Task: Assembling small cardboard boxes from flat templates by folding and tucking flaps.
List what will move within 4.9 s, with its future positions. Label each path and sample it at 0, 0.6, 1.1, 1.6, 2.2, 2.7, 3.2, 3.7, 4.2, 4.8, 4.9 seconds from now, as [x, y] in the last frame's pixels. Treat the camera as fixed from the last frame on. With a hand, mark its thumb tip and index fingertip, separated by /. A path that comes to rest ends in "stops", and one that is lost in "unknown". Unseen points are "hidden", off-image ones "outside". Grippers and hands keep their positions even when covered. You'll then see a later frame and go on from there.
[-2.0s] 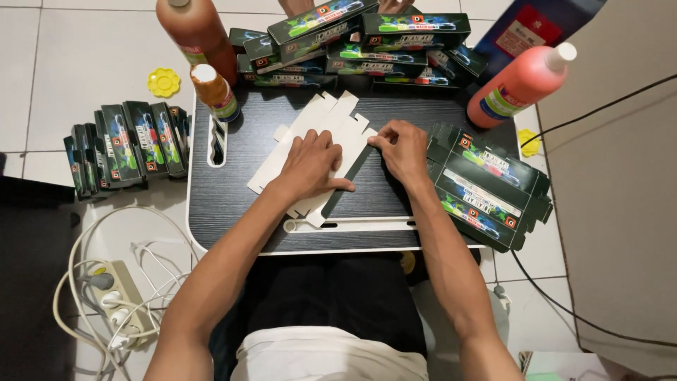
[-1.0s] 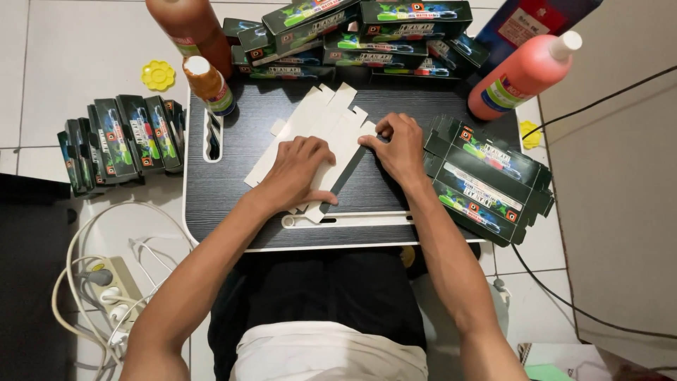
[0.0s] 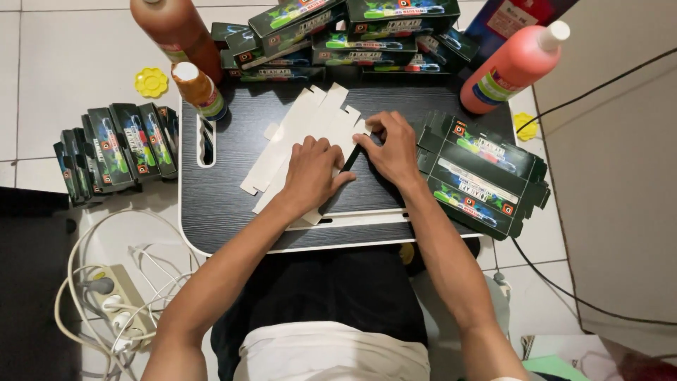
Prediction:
left hand: [354, 177]/[338, 169] [336, 165]/[335, 135] [338, 162]/[332, 152] [350, 164]/[333, 147] [344, 176]/[335, 148] [327, 209]/[335, 163] [323, 228]/[333, 168] [351, 172]/[327, 155] [324, 215]/[327, 159] [338, 194]/[333, 136] [337, 194]/[332, 134]
right hand: [352, 139]/[367, 126] [341, 149]/[357, 116] [344, 146]/[355, 133] [348, 145]/[364, 128] [350, 143]/[368, 126] [351, 141]/[368, 127] [357, 135]/[370, 128] [350, 143]/[370, 127] stops

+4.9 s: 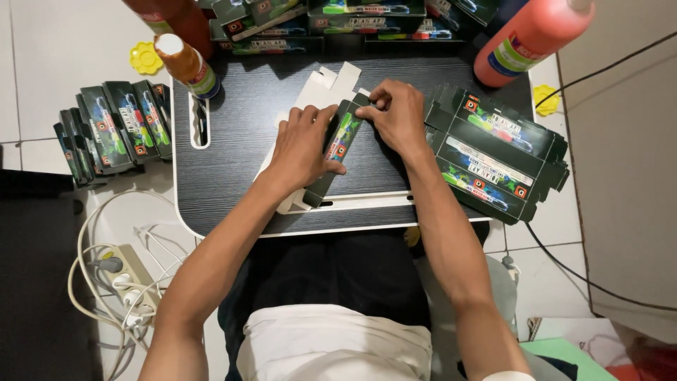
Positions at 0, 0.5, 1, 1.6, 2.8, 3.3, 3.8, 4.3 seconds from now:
left hand: [340, 174]/[335, 108] [345, 166]/[329, 130] [326, 142]/[311, 116] [340, 126]/[316, 116] [314, 204]/[319, 118] [351, 121]/[319, 110] [339, 168]/[321, 119] [329, 192]/[318, 120]
right hand: [355, 115]/[370, 102] [359, 103]/[370, 88] [356, 101]/[367, 86] [343, 111]/[349, 104] [349, 108]/[364, 97] stops

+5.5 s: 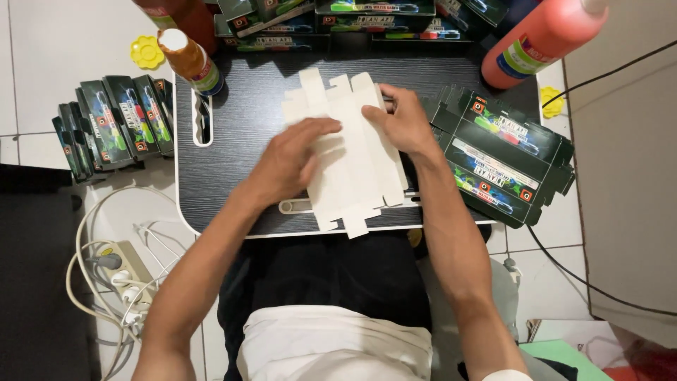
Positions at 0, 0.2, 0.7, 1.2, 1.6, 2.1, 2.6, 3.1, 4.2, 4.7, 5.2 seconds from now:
flat cardboard box template: [345, 151] [352, 150] [322, 126] [323, 120] [321, 123] [321, 145] stops
left hand: [311, 153]/[339, 127] [284, 158]/[322, 129] [318, 159]/[314, 159] [330, 152]/[327, 133] [329, 144]/[322, 135] [332, 149]/[322, 135] [340, 145]/[331, 134] [351, 146]/[330, 135] [333, 181]/[330, 132] [323, 204]/[331, 133] [323, 203]/[331, 135]
right hand: [365, 109]/[364, 95] [367, 105]/[366, 88] [344, 136]/[349, 104] [346, 130]/[347, 121] [339, 133]/[359, 114] [339, 132]/[370, 103] [352, 126]/[379, 100] [361, 115]/[378, 97] [361, 123]/[376, 96] [351, 129]/[377, 98] [360, 126]/[378, 95]

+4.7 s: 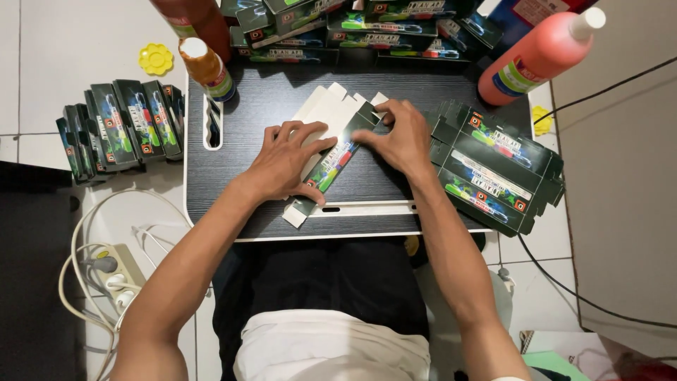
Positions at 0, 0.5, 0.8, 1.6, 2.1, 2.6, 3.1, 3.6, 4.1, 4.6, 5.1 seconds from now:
flat cardboard box template: [325, 151] [325, 150] [327, 149] [339, 150] [345, 160] [354, 152] [360, 155] [359, 154] [361, 154] [361, 152] [355, 156]
left hand: [324, 210]/[333, 143] [324, 210]/[333, 144] [327, 209]/[334, 143] [359, 150]/[355, 119] [315, 116]/[302, 89] [308, 111]/[308, 102] [320, 125]/[320, 122] [313, 126]/[309, 124] [313, 129]/[309, 127] [313, 128]/[310, 127] [311, 122]/[308, 123]
right hand: [352, 140]/[377, 111] [360, 137]/[378, 109] [368, 123]/[382, 108] [379, 118]/[392, 88] [379, 115]/[382, 94] [372, 109]/[381, 90] [336, 139]/[335, 125] [336, 139]/[318, 127] [325, 144]/[320, 127] [323, 143]/[317, 127] [324, 148]/[327, 117]

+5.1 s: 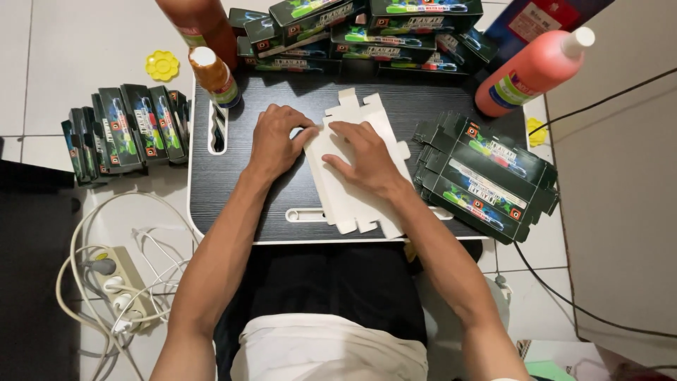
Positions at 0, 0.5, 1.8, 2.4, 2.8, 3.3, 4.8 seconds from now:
flat cardboard box template: [358, 164] [351, 163] [354, 163] [355, 162] [354, 162] [343, 172] [341, 175]
left hand: [314, 131]/[312, 131] [306, 127]/[306, 109] [318, 140]/[321, 140] [320, 138]/[323, 140] [325, 141]/[324, 131] [314, 133]/[311, 130] [318, 133]/[318, 139]
right hand: [327, 156]/[330, 125] [340, 149]/[344, 129] [333, 149]/[326, 129] [330, 146]/[324, 131] [332, 149]/[338, 122] [336, 148]/[340, 122] [328, 151]/[327, 130]

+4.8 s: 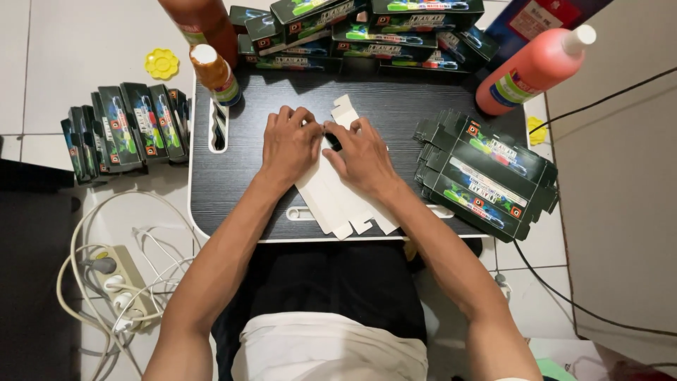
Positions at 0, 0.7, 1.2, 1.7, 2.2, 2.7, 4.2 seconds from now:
left hand: [318, 130]/[318, 136] [317, 131]/[316, 136] [326, 143]/[324, 126] [313, 124]/[314, 102] [312, 125]/[324, 103] [322, 133]/[332, 126] [333, 130]/[333, 130]
right hand: [327, 148]/[326, 127] [330, 151]/[325, 128] [334, 146]/[342, 114] [350, 134]/[361, 105] [355, 139]/[357, 103] [354, 140]/[346, 113] [343, 136]/[342, 130]

